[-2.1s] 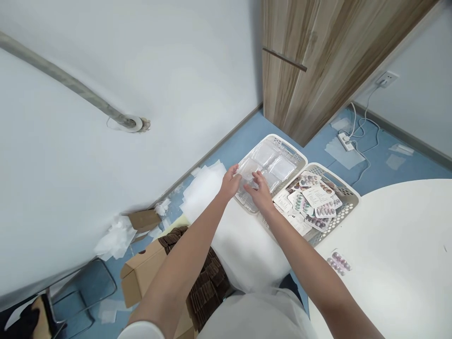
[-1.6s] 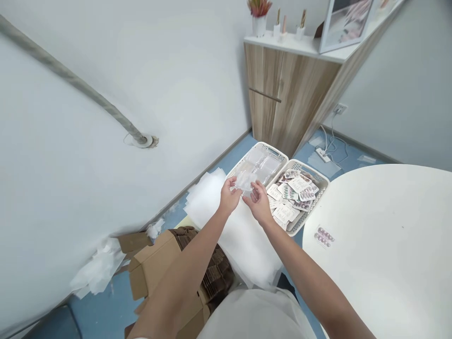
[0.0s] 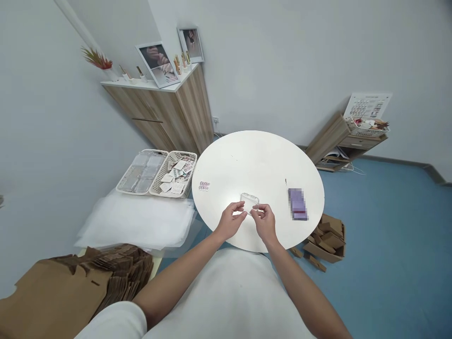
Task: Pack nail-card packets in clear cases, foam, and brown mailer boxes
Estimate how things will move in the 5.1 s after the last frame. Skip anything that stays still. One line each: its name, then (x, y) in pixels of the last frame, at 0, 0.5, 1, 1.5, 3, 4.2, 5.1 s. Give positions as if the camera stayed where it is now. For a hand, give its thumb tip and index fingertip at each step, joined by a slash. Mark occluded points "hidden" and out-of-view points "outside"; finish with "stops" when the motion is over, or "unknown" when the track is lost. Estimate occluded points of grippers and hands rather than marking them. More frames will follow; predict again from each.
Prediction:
clear plastic case: (249, 202) (255, 205) (258, 215) (260, 211) (265, 214) (264, 213) (256, 216)
left hand: (246, 213)/(245, 203) (252, 207)/(254, 203) (254, 211)/(255, 207) (256, 216)/(252, 202) (263, 227)/(261, 202) (257, 218)/(254, 212) (252, 224)/(250, 220)
right hand: (253, 209)/(256, 207) (255, 218)/(255, 211) (267, 210)/(267, 209) (270, 210)/(271, 211) (269, 228)/(269, 212) (271, 213)/(269, 207) (264, 226)/(264, 218)

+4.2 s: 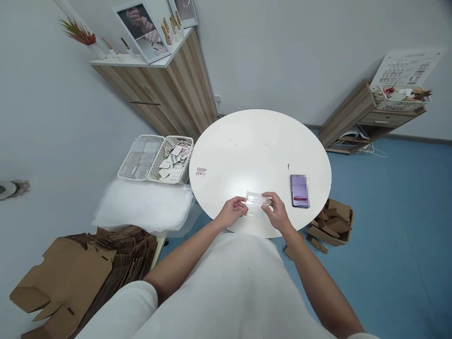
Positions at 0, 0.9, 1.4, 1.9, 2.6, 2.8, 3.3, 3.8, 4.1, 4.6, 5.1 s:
clear plastic case: (258, 202) (253, 204) (252, 199) (252, 198) (254, 189) stops
left hand: (249, 208)/(248, 201) (247, 212)/(246, 208) (245, 212)/(246, 208) (246, 213)/(243, 206) (247, 208)/(245, 199) (247, 210)/(245, 200) (241, 211)/(241, 204) (213, 192)/(218, 186) (198, 176)/(202, 169) (200, 175)/(201, 169) (196, 177)/(201, 168)
right hand: (263, 204)/(263, 197) (258, 215)/(261, 206) (255, 213)/(259, 204) (258, 214)/(260, 207) (257, 210)/(261, 200) (257, 211)/(261, 201) (254, 211)/(261, 201) (231, 205)/(236, 195) (211, 190)/(212, 180) (204, 177)/(209, 168) (207, 178)/(209, 169)

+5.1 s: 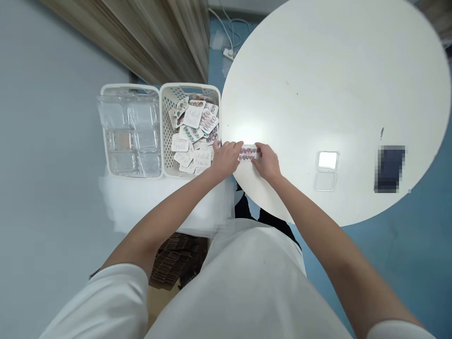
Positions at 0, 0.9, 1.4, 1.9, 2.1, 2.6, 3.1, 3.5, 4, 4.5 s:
clear plastic case: (326, 171) (326, 171) (326, 171) (326, 171) (326, 171) (326, 171) (328, 172) (327, 173) (332, 191) (345, 229)
pink nail card: (247, 153) (307, 191) (321, 191) (319, 180) (318, 179) (317, 179) (318, 178) (317, 179) (320, 195) (326, 227)
left hand: (238, 161)/(243, 146) (299, 201)/(307, 183) (318, 204)/(324, 187) (316, 192)/(319, 175) (314, 191)/(318, 174) (312, 189)/(316, 169) (318, 183)/(308, 171) (314, 182)/(309, 175) (323, 194)/(313, 186) (333, 229)/(321, 218)
right hand: (255, 160)/(255, 145) (314, 203)/(322, 183) (329, 203)/(334, 185) (327, 191)/(330, 174) (327, 190)/(329, 173) (325, 188)/(328, 172) (328, 191)/(333, 172) (327, 191)/(329, 172) (334, 208)/(334, 189) (346, 249)/(348, 224)

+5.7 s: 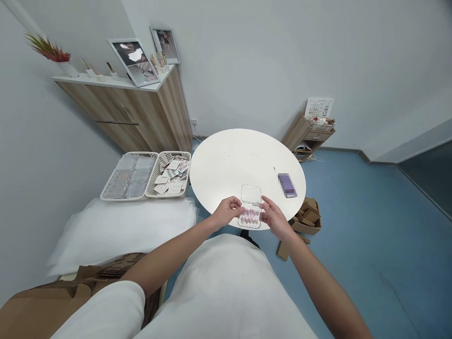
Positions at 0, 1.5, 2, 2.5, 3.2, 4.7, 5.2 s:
clear plastic case: (251, 208) (245, 208) (251, 205) (257, 200) (264, 196) (209, 188) (205, 188)
pink nail card: (250, 217) (245, 208) (251, 205) (257, 201) (264, 197) (209, 189) (205, 188)
left hand: (246, 209)/(241, 208) (237, 208)/(239, 205) (245, 207)/(244, 201) (253, 206)/(250, 206) (262, 205)/(252, 189) (205, 195)/(204, 185) (203, 197)/(199, 189)
right hand: (264, 204)/(261, 196) (258, 205)/(255, 197) (259, 209)/(261, 205) (264, 204)/(264, 200) (273, 200)/(272, 192) (214, 193)/(211, 187) (210, 193)/(209, 187)

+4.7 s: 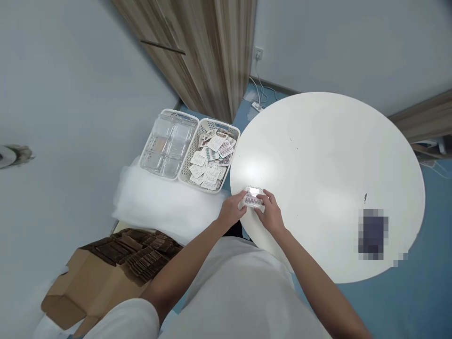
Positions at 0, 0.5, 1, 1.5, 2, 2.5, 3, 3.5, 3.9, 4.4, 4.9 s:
clear plastic case: (254, 198) (248, 193) (246, 179) stops
pink nail card: (254, 200) (248, 193) (246, 179) stops
white foam sheet: hidden hidden hidden hidden hidden hidden hidden hidden (170, 250) (178, 217) (175, 211)
left hand: (246, 207)/(248, 192) (242, 206)/(241, 191) (244, 196)/(241, 183) (242, 198)/(241, 184) (243, 204)/(239, 190) (244, 243)/(241, 228) (223, 277)/(218, 256) (175, 307)/(171, 280) (177, 278)/(170, 247) (177, 214)/(174, 206) (180, 211)/(182, 206)
right hand: (258, 209)/(257, 198) (253, 205)/(254, 193) (247, 193)/(249, 182) (248, 194)/(250, 182) (248, 205)/(254, 190) (268, 244)/(267, 229) (255, 270)/(250, 254) (211, 288)/(208, 274) (199, 261)/(196, 249) (182, 218)/(180, 202) (186, 220)/(177, 210)

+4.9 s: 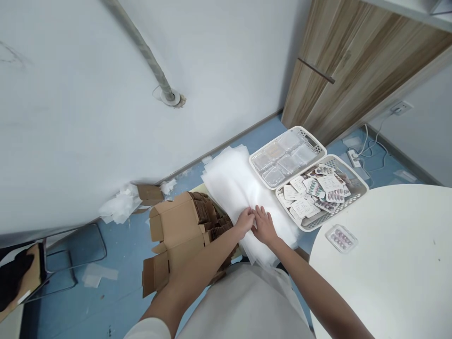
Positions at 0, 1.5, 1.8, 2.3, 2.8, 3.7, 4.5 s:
white foam sheet: (258, 215) (265, 234) (313, 297) outside outside outside outside
left hand: (256, 215)/(256, 210) (259, 236)/(249, 217) (286, 269)/(275, 237) (360, 337)/(357, 295) (390, 338)/(388, 311) (377, 337)/(392, 322) outside/(371, 336)
right hand: (255, 226)/(251, 211) (286, 239)/(274, 227) outside/(350, 338) outside outside outside outside

